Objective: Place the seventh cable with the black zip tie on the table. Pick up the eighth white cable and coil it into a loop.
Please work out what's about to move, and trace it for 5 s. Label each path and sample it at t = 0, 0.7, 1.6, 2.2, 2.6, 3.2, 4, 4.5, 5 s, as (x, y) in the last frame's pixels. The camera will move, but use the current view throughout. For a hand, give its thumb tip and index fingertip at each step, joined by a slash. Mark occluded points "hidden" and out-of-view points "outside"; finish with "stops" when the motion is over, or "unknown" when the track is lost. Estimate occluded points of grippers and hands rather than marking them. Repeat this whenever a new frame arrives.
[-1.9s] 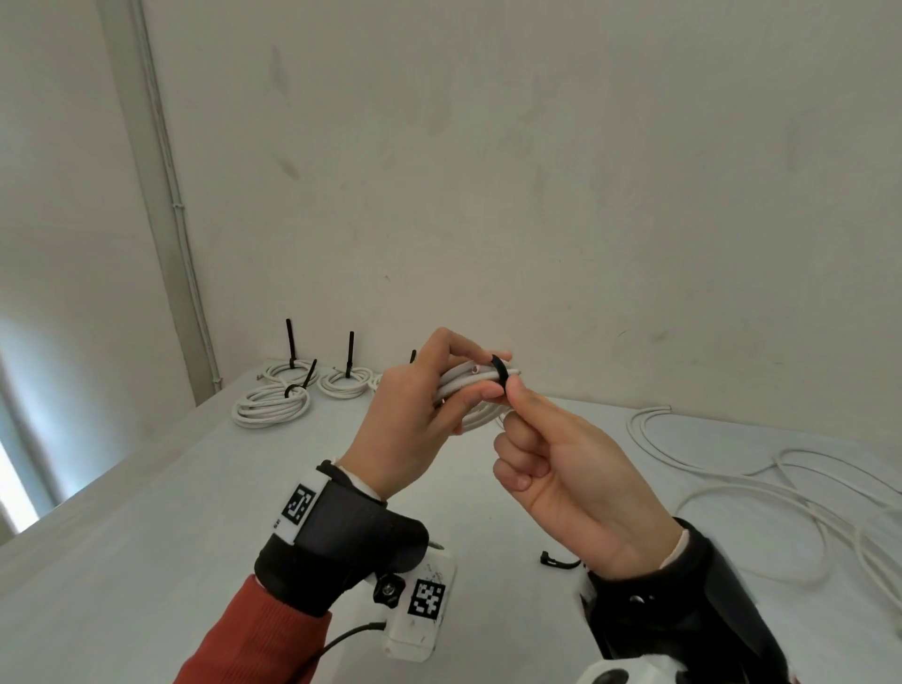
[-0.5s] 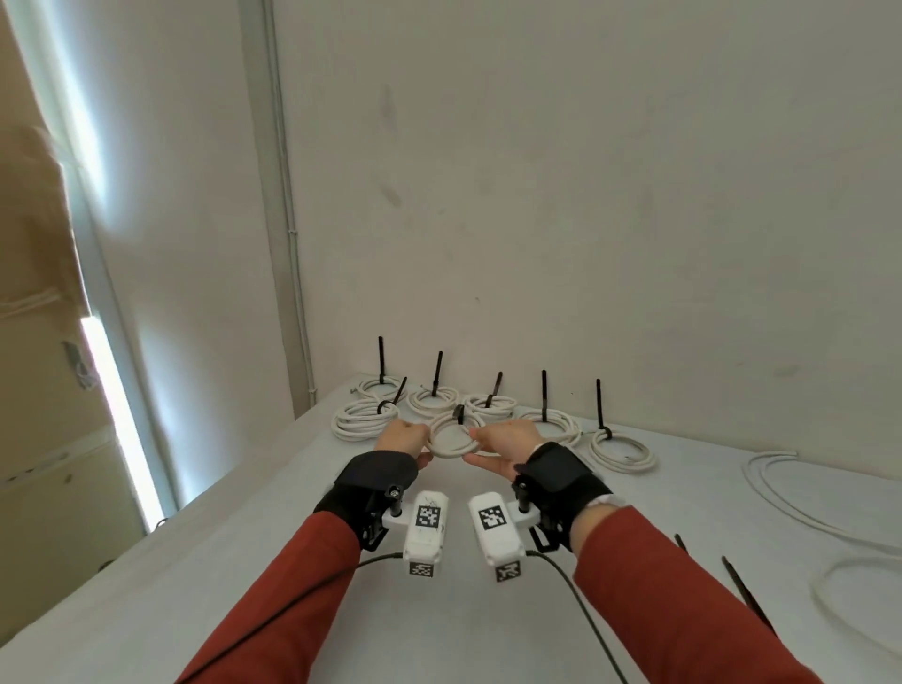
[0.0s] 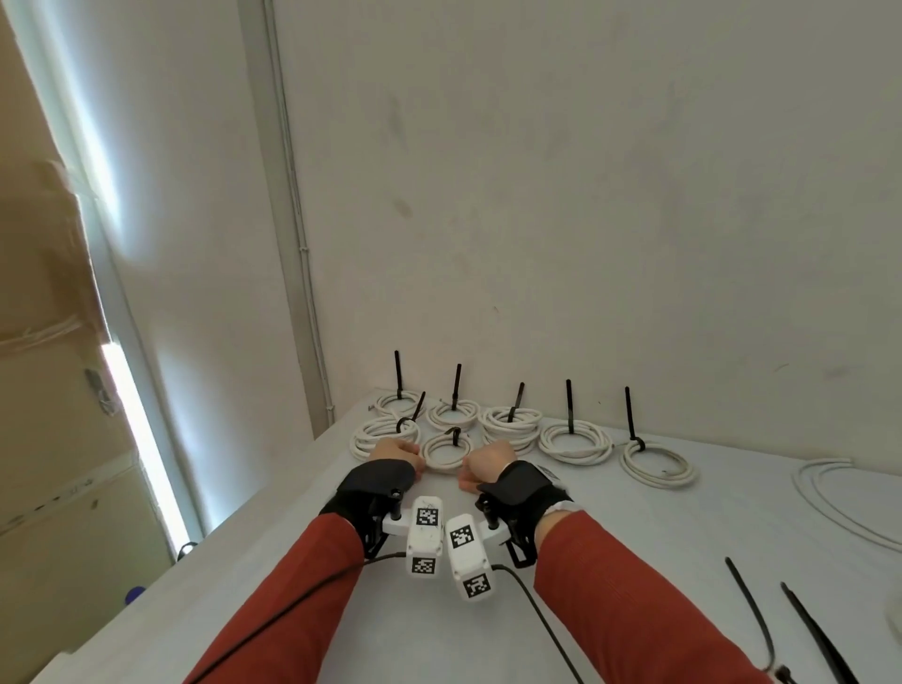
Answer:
white cable: outside outside outside outside outside (441, 152) (554, 271) (793, 328) outside
left hand: (421, 466)/(422, 455) (664, 483)/(673, 488) outside (890, 199)/outside (542, 141)/(577, 168) (263, 112)/(279, 143) (364, 152)/(354, 184) (418, 304)/(413, 317) (446, 421)/(499, 408)
right hand: (461, 446)/(464, 465) (798, 568)/(811, 523) outside outside outside (621, 422)/(603, 401) (707, 414)/(720, 464) outside outside

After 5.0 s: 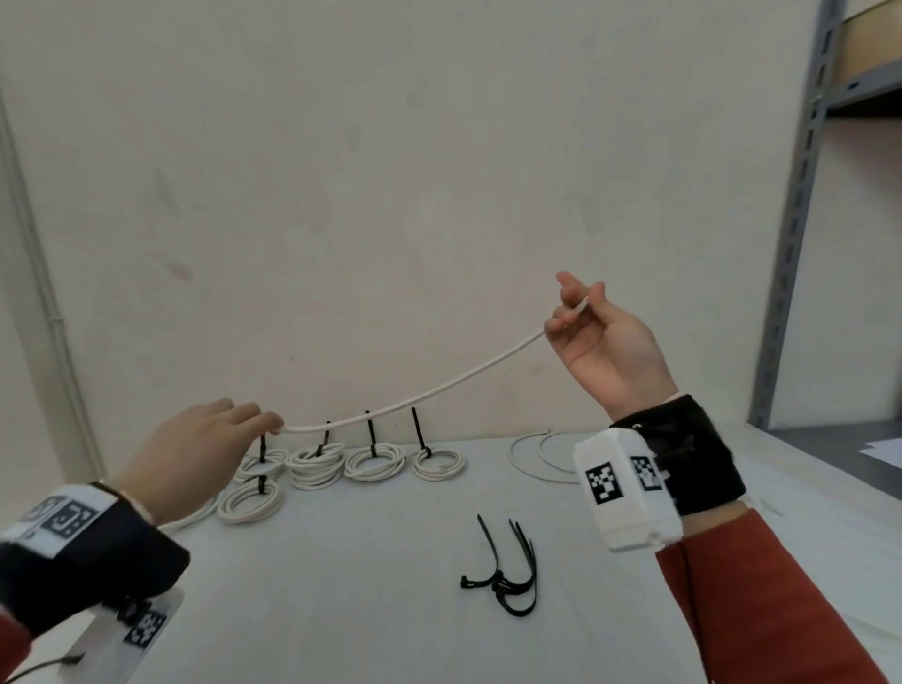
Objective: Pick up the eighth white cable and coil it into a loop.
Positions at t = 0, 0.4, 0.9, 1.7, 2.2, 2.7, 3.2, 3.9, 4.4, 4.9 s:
white cable: (423, 396) (430, 454) (424, 512) (341, 364) (437, 300) (475, 342) (407, 387) (360, 378) (423, 344) (513, 320)
left hand: (227, 459)/(272, 436) (282, 478)/(297, 485) (294, 498)/(301, 505) (224, 351)/(237, 345) (252, 455)/(323, 378) (307, 488)/(375, 438) (347, 414)/(367, 391) (327, 320)/(332, 367) (344, 352)/(349, 388) (328, 436)/(313, 453)
right hand: (586, 283)/(557, 275) (507, 320)/(502, 316) (438, 392)/(425, 389) (431, 379)/(451, 423) (531, 271)/(523, 266) (459, 310)/(453, 318) (397, 389)/(403, 437) (401, 308)/(394, 376) (463, 289)/(477, 330) (583, 268)/(574, 277)

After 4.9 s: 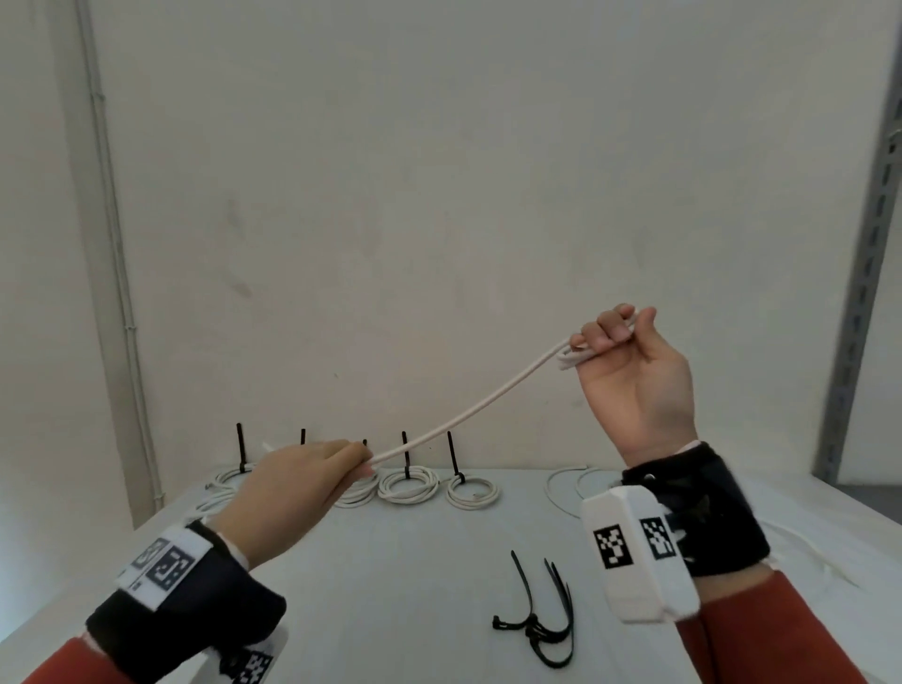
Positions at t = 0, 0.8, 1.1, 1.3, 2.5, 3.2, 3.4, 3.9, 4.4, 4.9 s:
white cable: (564, 355) (483, 437) (466, 456) (484, 438) (464, 396) (446, 449) (449, 468) (464, 452) (459, 444) (447, 470)
left hand: (373, 460)/(357, 475) (374, 408)/(372, 403) (364, 372)/(368, 383) (390, 398)/(397, 412) (411, 409)/(435, 396) (408, 402)/(424, 435) (430, 409)/(434, 447) (390, 385)/(420, 404) (411, 440)/(441, 440) (402, 425)/(423, 465)
right hand: (639, 306)/(630, 315) (468, 456)/(473, 480) (505, 415)/(482, 501) (523, 384)/(521, 463) (515, 374)/(488, 404) (461, 451)/(453, 435) (450, 447)/(446, 434) (492, 428)/(484, 441) (485, 438)/(475, 456) (491, 417)/(450, 434)

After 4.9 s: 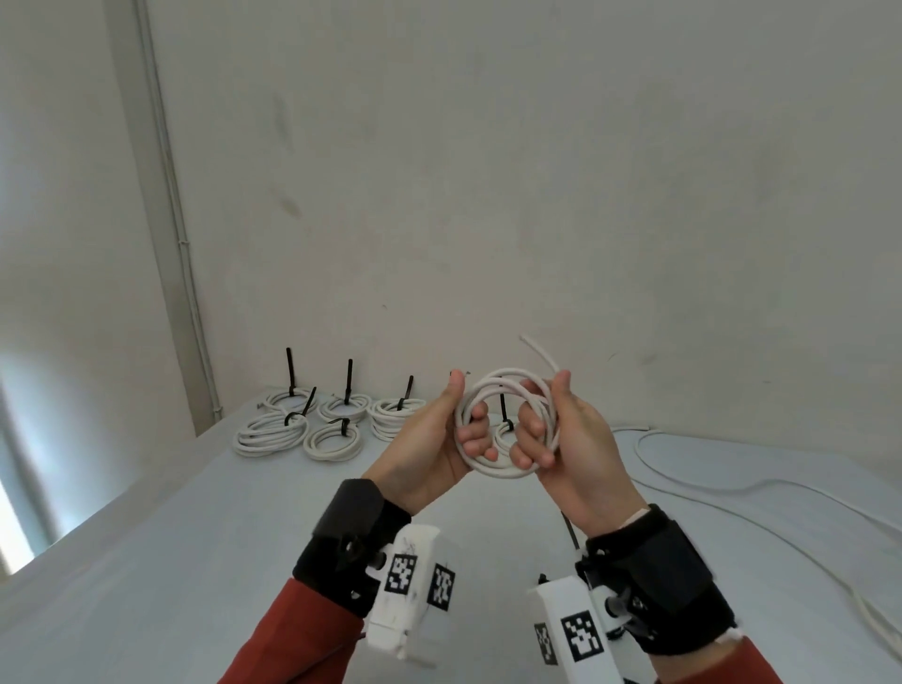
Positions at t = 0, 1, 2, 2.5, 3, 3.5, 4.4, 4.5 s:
white cable: (506, 422) (515, 425) (453, 366) (501, 416) (493, 430) stops
left hand: (457, 366)/(480, 414) (473, 378)/(493, 406) (401, 342)/(425, 367) (463, 372)/(467, 411) (465, 375)/(477, 405) (474, 376)/(492, 371) (459, 369)/(448, 390) (463, 370)/(451, 392)
right hand: (562, 367)/(513, 382) (552, 380)/(533, 377) (557, 376)/(563, 369) (544, 376)/(545, 370) (522, 392)/(520, 387) (522, 396)/(519, 389) (511, 393)/(513, 394) (520, 390)/(522, 391)

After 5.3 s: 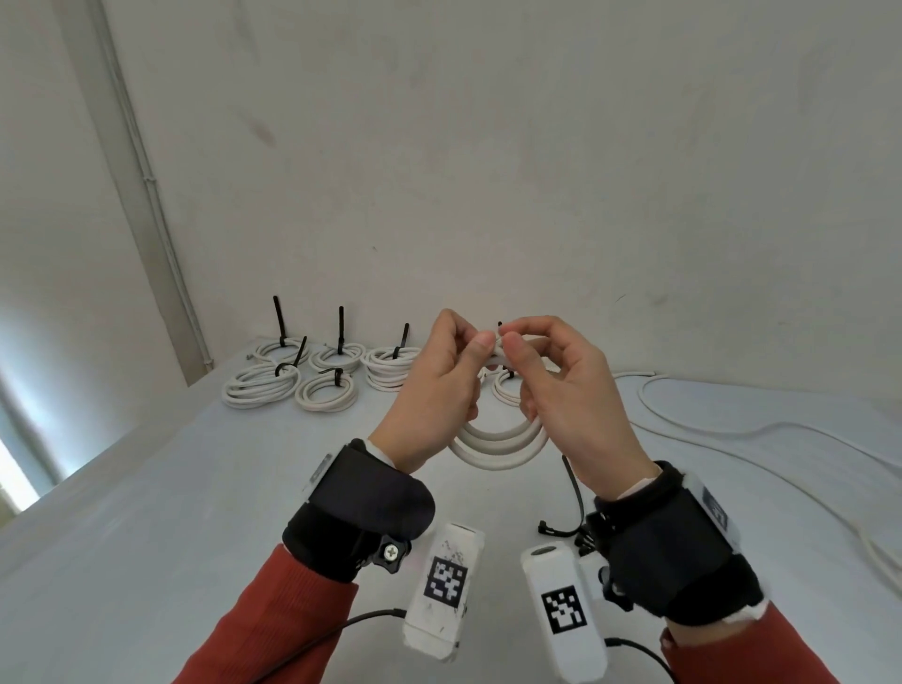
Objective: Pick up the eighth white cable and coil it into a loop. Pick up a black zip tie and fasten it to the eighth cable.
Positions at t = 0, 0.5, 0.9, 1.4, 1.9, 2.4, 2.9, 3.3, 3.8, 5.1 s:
white cable: (498, 412) (498, 403) (524, 383) (526, 373) (504, 375) (505, 369) (511, 389) (500, 405) (491, 412) (542, 415)
black zip tie: (579, 503) (579, 503) (579, 503) (579, 503) (579, 503) (579, 503) (579, 503) (579, 503) (551, 500) (537, 325)
left hand: (487, 331)/(474, 354) (486, 322)/(479, 346) (507, 336)/(523, 350) (502, 334)/(519, 340) (484, 333)/(498, 346) (477, 330)/(501, 309) (503, 336)/(497, 350) (485, 352)/(482, 369) (473, 366)/(472, 379) (534, 353)/(531, 362)
right hand: (503, 338)/(500, 333) (513, 338)/(504, 341) (561, 308)/(550, 314) (564, 320)/(557, 336) (522, 348)/(512, 353) (535, 330)/(525, 328) (529, 342)/(530, 344) (571, 397)/(560, 415) (544, 515)/(545, 503) (554, 349)/(556, 336)

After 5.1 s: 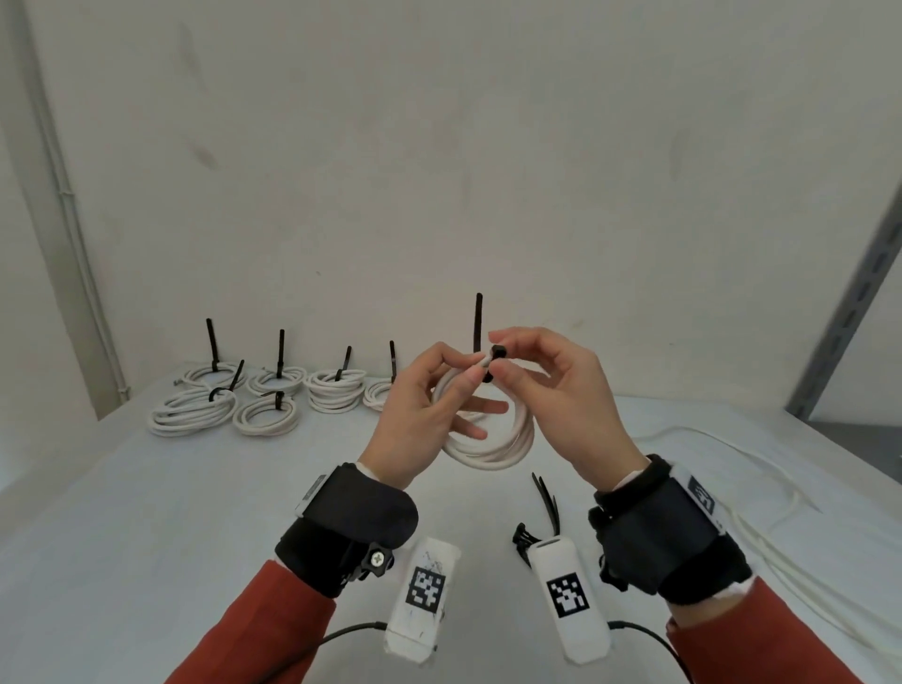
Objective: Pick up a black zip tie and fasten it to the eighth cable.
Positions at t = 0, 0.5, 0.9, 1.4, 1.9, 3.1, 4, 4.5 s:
white cable: (486, 420) (476, 421) (447, 406) (448, 412) (445, 417) (447, 416) (439, 420) (432, 414)
black zip tie: (481, 343) (483, 343) (455, 326) (451, 337) (454, 341) (455, 336) (459, 346) (452, 340)
left hand: (478, 368)/(475, 375) (479, 374)/(469, 377) (450, 357)/(436, 363) (447, 362)/(436, 368) (450, 367)/(436, 378) (453, 359)/(437, 371) (453, 366)/(445, 374) (445, 360)/(437, 373)
right hand: (495, 364)/(496, 352) (480, 342)/(484, 344) (473, 315)/(452, 326) (461, 343)/(466, 335) (468, 340)/(461, 337) (472, 330)/(457, 320) (469, 318)/(461, 339) (465, 312)/(454, 338)

